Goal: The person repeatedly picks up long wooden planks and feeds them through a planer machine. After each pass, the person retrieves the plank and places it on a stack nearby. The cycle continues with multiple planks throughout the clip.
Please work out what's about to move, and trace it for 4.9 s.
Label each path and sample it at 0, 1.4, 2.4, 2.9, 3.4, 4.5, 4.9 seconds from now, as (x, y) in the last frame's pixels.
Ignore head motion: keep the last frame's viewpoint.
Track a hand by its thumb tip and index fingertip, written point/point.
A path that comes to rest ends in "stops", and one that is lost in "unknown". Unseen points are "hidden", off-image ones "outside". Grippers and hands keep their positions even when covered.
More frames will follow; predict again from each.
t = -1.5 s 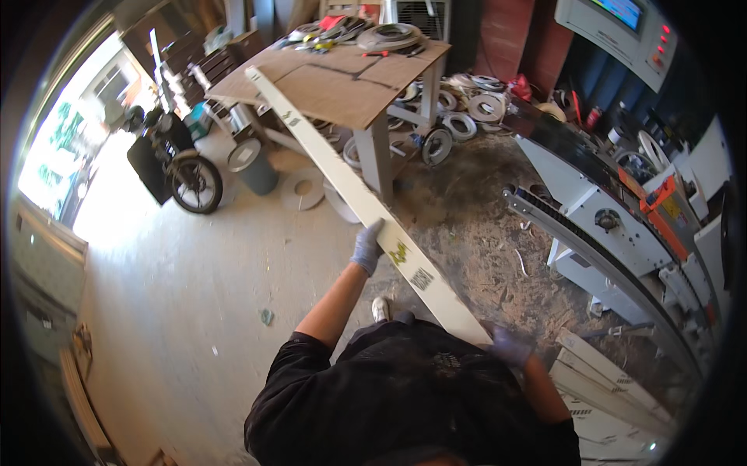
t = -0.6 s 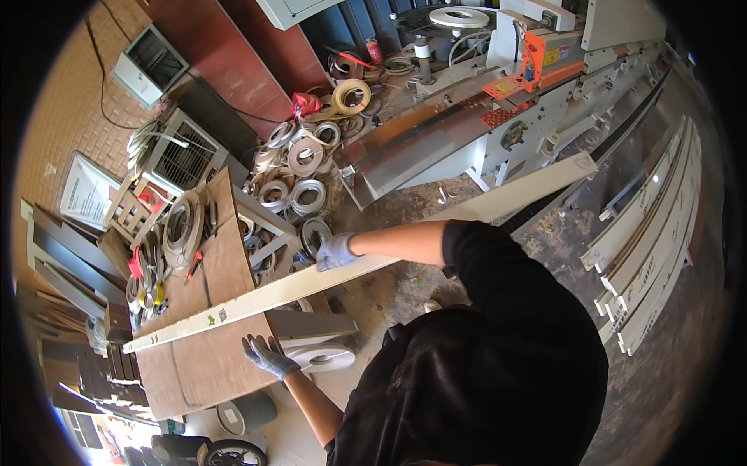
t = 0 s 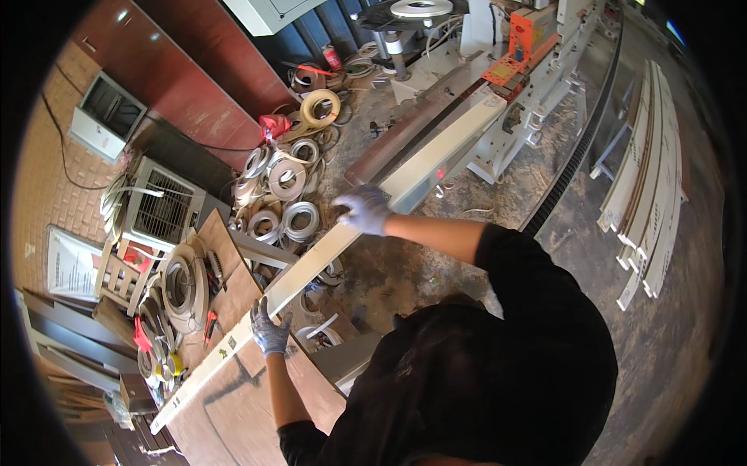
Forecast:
long cream plank with green logos: (333, 245) (360, 214) (395, 171) (386, 183) (396, 174) (439, 127) (463, 106)
left hand: (287, 315)/(264, 298) (337, 267)/(314, 247) (388, 215)/(377, 198) (391, 213)/(384, 191) (394, 209)/(391, 186) (437, 144)/(420, 129) (452, 130)/(434, 117)
right hand: (342, 221)/(336, 202) (425, 158)/(442, 137) (421, 185)/(425, 158) (454, 278)/(448, 259) (476, 326)/(476, 320) (552, 333)/(552, 328) (566, 328)/(564, 325)

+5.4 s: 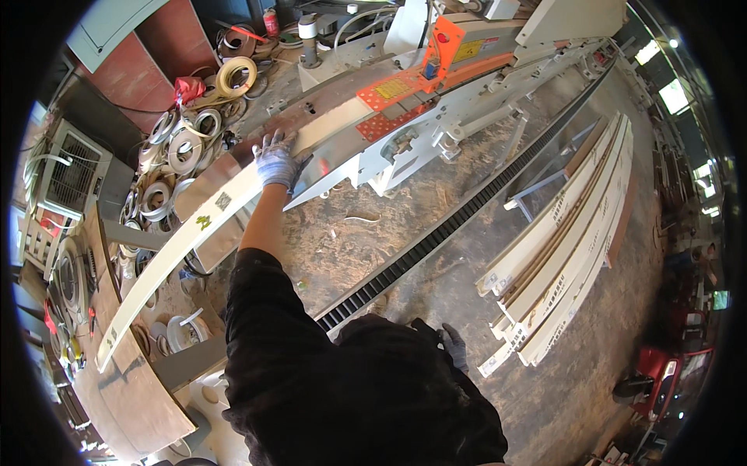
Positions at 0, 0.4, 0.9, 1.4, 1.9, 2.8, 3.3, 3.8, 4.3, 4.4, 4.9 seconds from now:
long cream plank with green logos: (341, 119) (349, 113) (344, 116) (340, 118) (339, 118) (333, 121) (329, 122) (339, 129) (393, 132) (393, 132) hidden
long cream plank with black lettering: (586, 247) (586, 247) (586, 247) (586, 247) (586, 247) (586, 247) (586, 247) (598, 252) (602, 245) (600, 255) (577, 297)
left hand: (309, 153)/(293, 134) (309, 153)/(293, 133) (310, 153)/(292, 133) (309, 153)/(293, 133) (310, 152)/(293, 133) (301, 153)/(289, 135) (295, 148)/(285, 130) (293, 173)/(281, 148) (432, 315)/(433, 294) (453, 341)/(451, 318) (429, 369)/(426, 367)
right hand: (439, 333)/(440, 326) (445, 314)/(445, 308) (445, 315)/(444, 311) (442, 319)/(441, 315) (439, 318)/(438, 314) (434, 318)/(435, 313) (482, 334)/(496, 338) (507, 314)/(515, 320) (515, 313)/(514, 313) (520, 319)/(516, 317) (450, 363)/(447, 348)

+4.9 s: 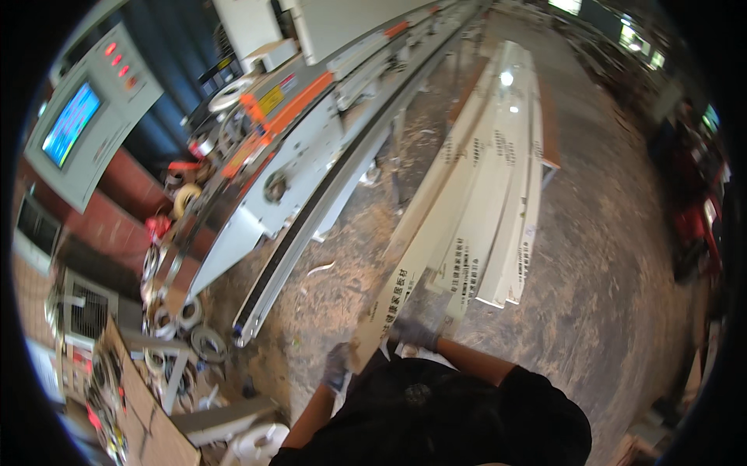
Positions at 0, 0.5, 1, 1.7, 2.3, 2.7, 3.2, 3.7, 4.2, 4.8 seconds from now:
long cream plank with black lettering: (449, 198) (368, 275) (269, 379) (185, 384) (144, 352) (148, 356) (154, 346) (153, 333) (168, 291) (187, 270)
left hand: (352, 343)/(357, 345) (308, 403)/(299, 401) (208, 459)/(210, 445) (170, 448)/(167, 459) (151, 401)/(140, 399) (164, 392)/(151, 377) (166, 366)/(154, 352) (167, 364)/(155, 350) (167, 342)/(154, 329) (179, 318)/(168, 307)
right hand: (385, 335)/(385, 325) (344, 300)/(339, 304) (356, 265)/(340, 272) (246, 308)/(238, 313) (162, 341)/(166, 353) (178, 307)/(185, 290) (186, 282)/(197, 259) (188, 279)/(198, 254) (189, 274)/(199, 248) (210, 234)/(222, 214)

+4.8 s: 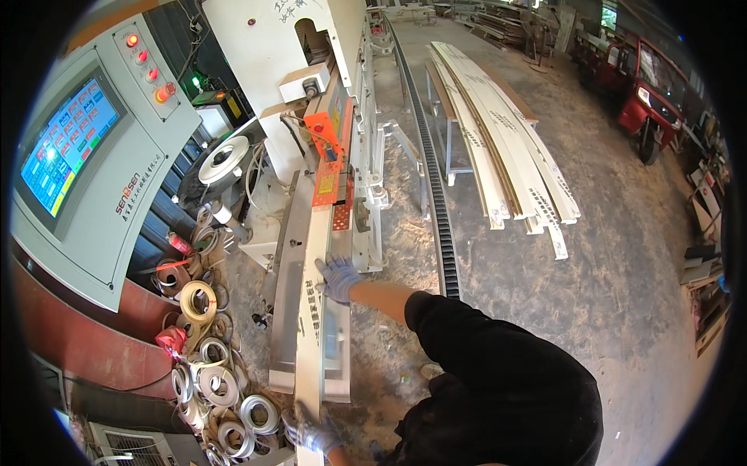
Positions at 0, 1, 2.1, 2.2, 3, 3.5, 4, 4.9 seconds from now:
long cream plank with black lettering: (309, 344) (302, 456) (307, 460) (307, 453) (306, 420) (308, 402) (322, 344) (368, 281)
left hand: (326, 408)/(299, 405) (336, 456)/(310, 452) outside/(311, 464) outside/(311, 464) (333, 464)/(309, 458) (326, 452)/(309, 443) (322, 415)/(306, 403) (317, 363)/(299, 359)
right hand: (318, 287)/(320, 260) (335, 401)/(317, 361) unknown

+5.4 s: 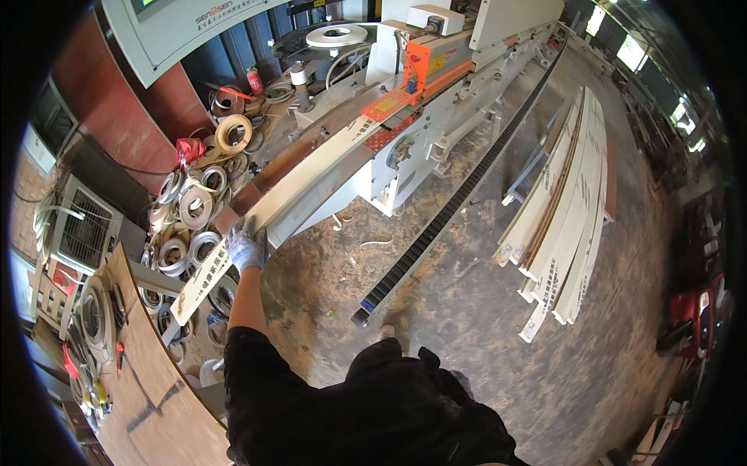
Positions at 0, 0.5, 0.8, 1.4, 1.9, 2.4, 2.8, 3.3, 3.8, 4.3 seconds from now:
long cream plank with black lettering: (333, 149) (391, 144) (395, 148) (540, 157) (540, 157) (540, 157) hidden hidden hidden hidden
wide cream plank with one plain face: (574, 198) (574, 198) (574, 198) (588, 217) (610, 211) (591, 221) (552, 263) (518, 340) (482, 345) (374, 385)
left hand: (262, 231)/(251, 219) (255, 231)/(246, 219) (249, 229)/(241, 218) (349, 227)/(327, 213) (514, 298)/(508, 292) (476, 321)/(474, 315) (314, 437)/(325, 400) (257, 465)/(260, 441) (262, 414)/(267, 402) (257, 441)/(252, 409)
right hand: (445, 372)/(449, 374) (457, 352)/(457, 354) (506, 337)/(508, 340) (530, 286)/(525, 291) (532, 306)/(525, 305) (531, 273)/(517, 267) (500, 254)/(488, 254) (507, 286)/(484, 282) (440, 316)/(441, 303) (501, 265)/(479, 257)

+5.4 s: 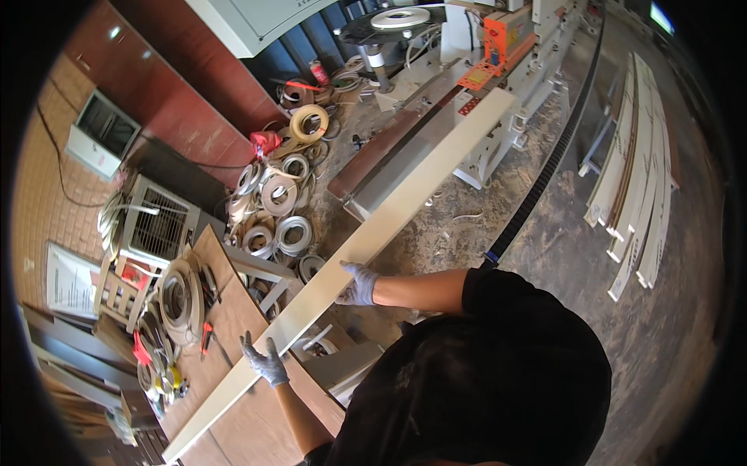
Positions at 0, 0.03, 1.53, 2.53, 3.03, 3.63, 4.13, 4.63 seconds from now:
wide cream plank with one plain face: (350, 259) (347, 257) (356, 215) (362, 209) (369, 202) (374, 196) (359, 210) (375, 190)
left hand: (269, 339)/(247, 333) (273, 336)/(250, 329) (306, 305)/(284, 280) (310, 302)/(289, 283) (322, 289)/(299, 267) (357, 244)/(338, 223) (341, 268)/(326, 249) (330, 284)/(312, 265)
right hand: (341, 259)/(334, 275) (336, 260)/(331, 275) (399, 180)/(418, 156) (401, 179)/(419, 153) (415, 168)/(431, 141) (411, 170)/(430, 143) (384, 223)/(394, 180) (384, 226)/(392, 183)

